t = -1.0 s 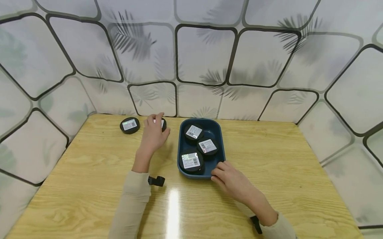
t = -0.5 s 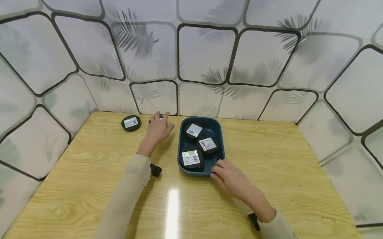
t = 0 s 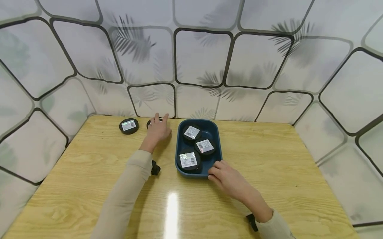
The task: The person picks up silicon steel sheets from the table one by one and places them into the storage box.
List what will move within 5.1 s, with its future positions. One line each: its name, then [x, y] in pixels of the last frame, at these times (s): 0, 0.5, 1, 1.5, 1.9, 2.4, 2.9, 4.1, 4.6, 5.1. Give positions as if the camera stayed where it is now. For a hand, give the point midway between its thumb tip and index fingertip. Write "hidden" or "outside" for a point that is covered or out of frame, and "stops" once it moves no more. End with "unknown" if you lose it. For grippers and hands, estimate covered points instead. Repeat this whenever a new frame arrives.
round black labeled steel sheet pack: [156, 124] [156, 125] [157, 132] [158, 138] [158, 142] [157, 143] [160, 143] [187, 134] [190, 131] [191, 130]
left hand: [168, 121] [161, 122] [160, 129] [160, 137] [161, 141] [161, 142] [162, 141] [189, 131] [191, 130] [193, 129]

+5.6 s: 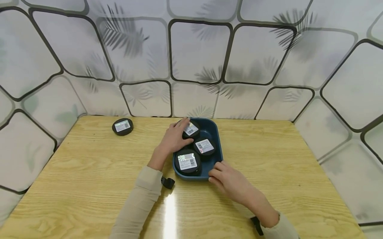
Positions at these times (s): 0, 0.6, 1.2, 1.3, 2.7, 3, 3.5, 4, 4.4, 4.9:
round black labeled steel sheet pack: [123, 126] [123, 126] [123, 126] [123, 126] [123, 126] [124, 129] [126, 131] [126, 132] [129, 135] [134, 140]
left hand: [191, 128] [188, 127] [165, 122] [163, 122] [129, 130] [129, 132] [132, 132] [129, 130] [132, 133] [137, 137]

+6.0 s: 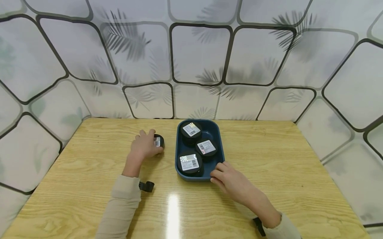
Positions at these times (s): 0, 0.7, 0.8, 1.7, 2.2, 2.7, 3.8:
round black labeled steel sheet pack: [156, 142] [158, 130] [160, 129] [177, 133] [198, 139] [208, 143] [208, 144]
left hand: [158, 139] [160, 128] [162, 127] [180, 132] [202, 140] [211, 143] [208, 143]

